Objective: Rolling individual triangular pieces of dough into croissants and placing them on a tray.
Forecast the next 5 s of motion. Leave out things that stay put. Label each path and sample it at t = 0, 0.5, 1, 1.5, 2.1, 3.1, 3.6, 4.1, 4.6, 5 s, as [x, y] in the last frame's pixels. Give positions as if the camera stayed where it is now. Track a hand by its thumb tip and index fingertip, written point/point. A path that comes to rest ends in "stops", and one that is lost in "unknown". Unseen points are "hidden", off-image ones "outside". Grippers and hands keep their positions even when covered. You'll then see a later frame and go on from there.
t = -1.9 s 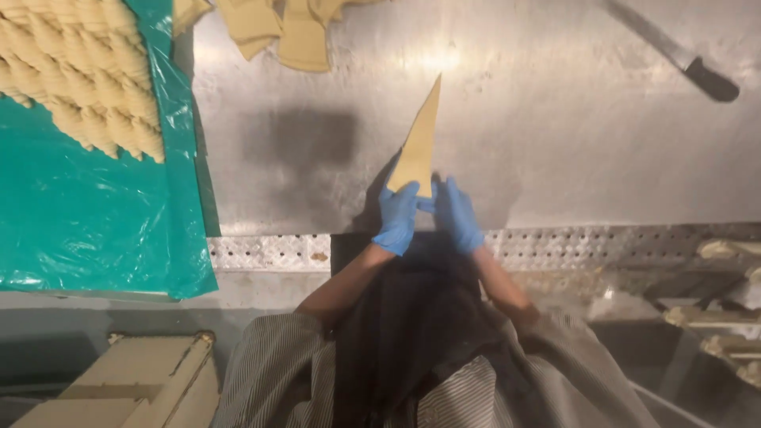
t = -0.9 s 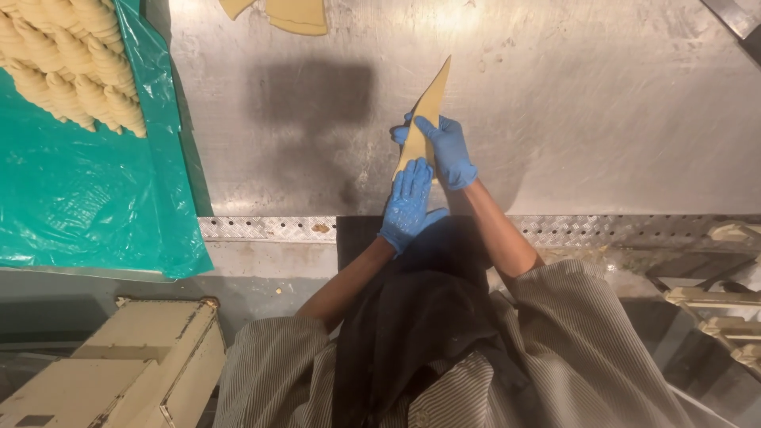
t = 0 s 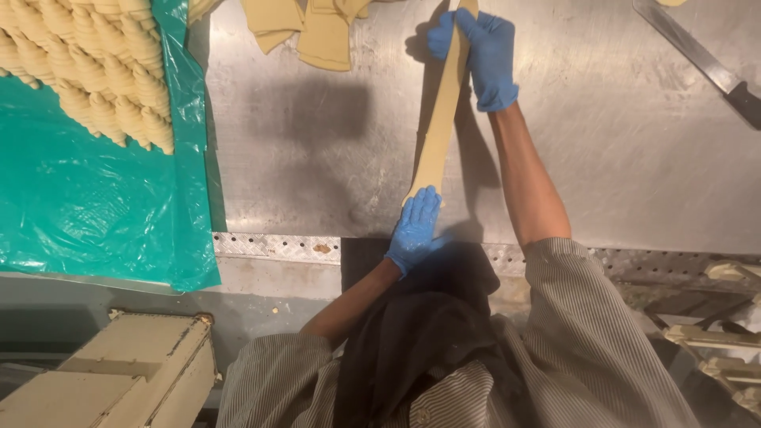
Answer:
dough triangle for croissant: [442, 119] [448, 95] [442, 82] [434, 119] [434, 119] [424, 120] stops
left hand: [451, 235]/[435, 195] [455, 230]/[439, 192] [452, 230]/[438, 191] [420, 228]/[396, 189] [418, 231]/[402, 189] [415, 240]/[415, 194] [426, 250]/[415, 195] [426, 237]/[417, 186] [411, 182]/[418, 164] [416, 179]/[424, 161]
right hand: [460, 15]/[444, 23] outside outside [447, 118]/[465, 86] [427, 221]/[445, 193] [407, 230]/[418, 196] [413, 222]/[419, 190] [416, 212]/[421, 184] [424, 188]/[426, 179] [423, 179]/[427, 168]

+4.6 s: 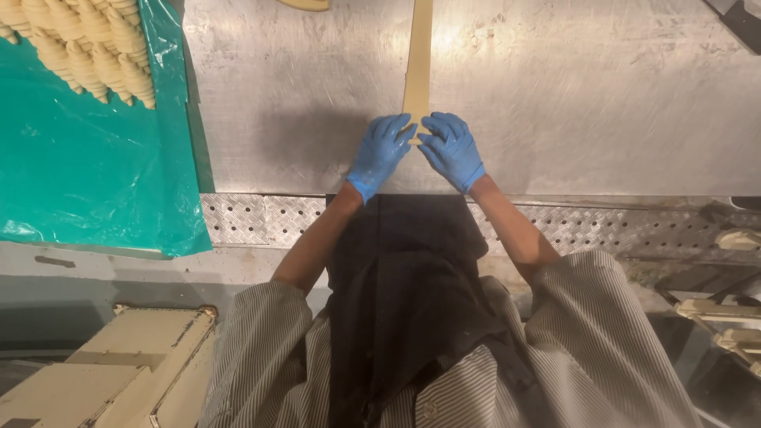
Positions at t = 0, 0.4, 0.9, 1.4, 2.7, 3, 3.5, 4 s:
dough triangle for croissant: [417, 83] [418, 77] [416, 81] [414, 86] [475, 102] [487, 134] [498, 138] [502, 144]
left hand: [408, 143]/[414, 121] [412, 136]/[419, 114] [412, 126]/[417, 102] [407, 111]/[416, 87] [481, 126]/[492, 109] [503, 167]/[522, 143] [518, 171]/[534, 135] [527, 175]/[547, 144]
right hand: [421, 147]/[422, 135] [419, 136]/[423, 122] [416, 128]/[423, 112] [416, 114]/[418, 93] [491, 132]/[507, 127] [507, 160]/[520, 153] [527, 165]/[549, 162] [536, 169]/[557, 164]

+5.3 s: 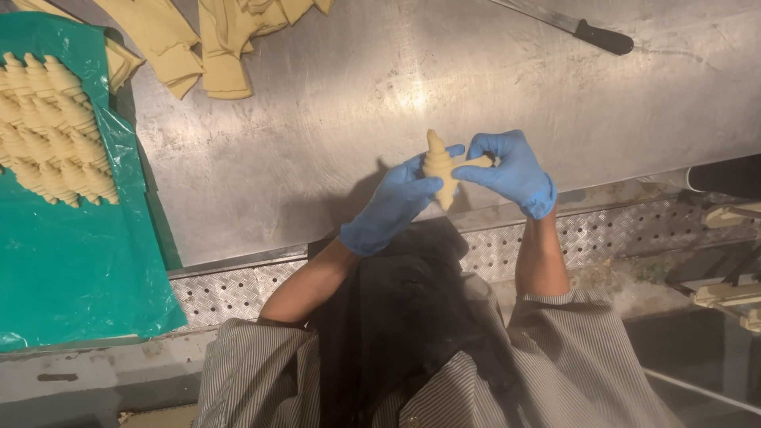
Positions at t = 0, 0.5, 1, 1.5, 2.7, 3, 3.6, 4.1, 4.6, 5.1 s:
dough triangle for croissant: [440, 168] [441, 165] [441, 165] [443, 162] [46, 179] [33, 161] [49, 183] stops
left hand: [439, 184]/[454, 154] [436, 180]/[453, 150] [437, 177]/[449, 148] [437, 177]/[449, 149] [53, 185]/[37, 176] [44, 171]/[17, 161] [58, 178]/[11, 164] [300, 183]/[275, 153] [330, 116]/[314, 84] [324, 29]/outside
right hand: [458, 173]/[472, 170] [458, 171]/[472, 167] [459, 165]/[472, 164] [462, 158]/[470, 161] [309, 116]/[307, 114] [309, 120]/[307, 121] [345, 21]/[356, 2] outside outside [323, 7]/outside

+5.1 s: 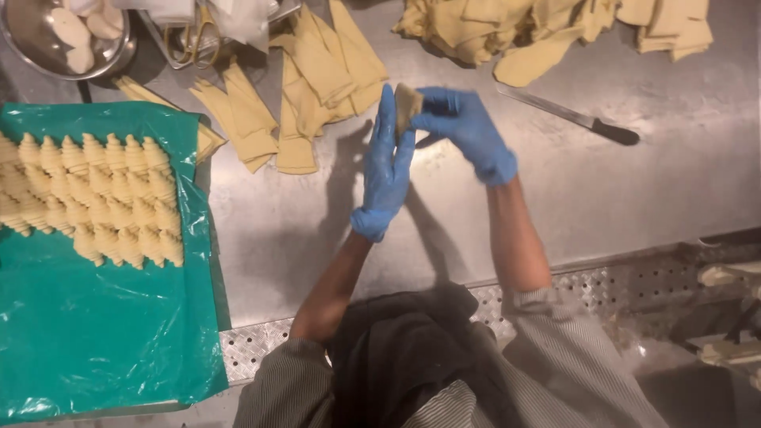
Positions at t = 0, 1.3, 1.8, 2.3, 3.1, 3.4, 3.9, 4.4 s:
dough triangle: [404, 109] [422, 204] [412, 194] [414, 203] [346, 222] [334, 217] [320, 229] [412, 195]
dough triangle: [410, 105] [426, 193] [421, 196] [425, 200] [433, 155] [473, 85] [372, 59] hidden
left hand: [414, 132]/[386, 91] [411, 208]/[418, 185] [403, 203]/[412, 191] [402, 205]/[403, 185] [322, 241]/[332, 226] [298, 246]/[309, 230] [329, 246]/[314, 227] [420, 223]/[406, 195]
right hand: [415, 116]/[411, 97] [435, 199]/[434, 194] [411, 210]/[420, 186] [437, 190]/[432, 184] [468, 125]/[453, 126] [510, 42]/[505, 38] [347, 96]/[352, 81] [508, 178]/[523, 170]

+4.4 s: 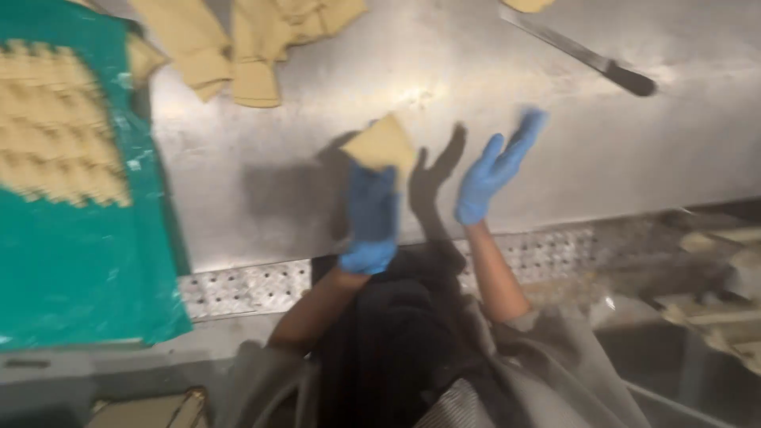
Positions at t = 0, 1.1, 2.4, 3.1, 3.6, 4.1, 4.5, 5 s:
dough triangle: [383, 145] [381, 210] [378, 163] [376, 145] [379, 160] [369, 171] [369, 171] [364, 165]
left hand: [390, 175]/[378, 146] [379, 239]/[375, 232] [410, 257]/[391, 219] [406, 254]/[389, 215] [392, 250]/[380, 222] [372, 245]/[348, 213] [374, 245]/[354, 212] [367, 253]/[348, 219]
right hand: [489, 137]/[506, 131] [378, 188]/[370, 187] [367, 74]/[360, 82] [357, 10]/[349, 26] [374, 30]/[369, 26] [386, 241]/[392, 214] [389, 234]/[393, 209] [379, 240]/[383, 211]

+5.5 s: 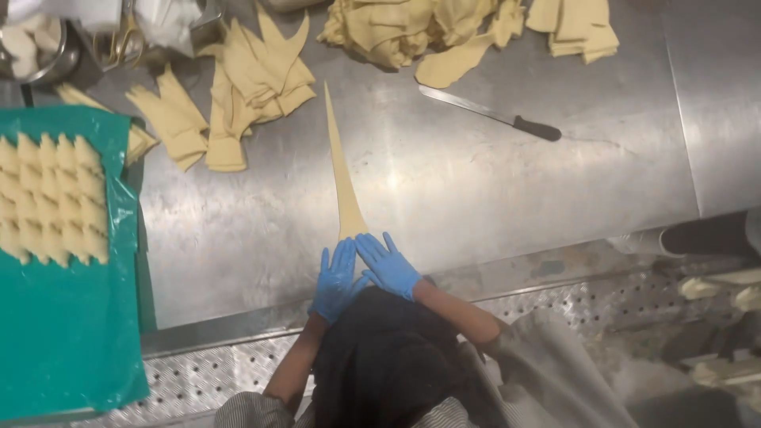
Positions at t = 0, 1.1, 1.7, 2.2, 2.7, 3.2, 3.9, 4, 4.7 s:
dough triangle: [344, 184] [341, 164] [338, 152] [338, 167] [341, 168] [335, 160] [340, 174] [340, 178] [338, 189]
left hand: [368, 274]/[353, 242] [361, 258]/[345, 221] [359, 235]/[348, 206] [351, 234]/[345, 206] [343, 223]/[347, 214] [342, 224]/[345, 209] stops
right hand: [364, 269]/[359, 238] [352, 251]/[348, 222] [356, 235]/[350, 208] [355, 226]/[353, 206] [356, 222]/[355, 214] [349, 225]/[346, 211] stops

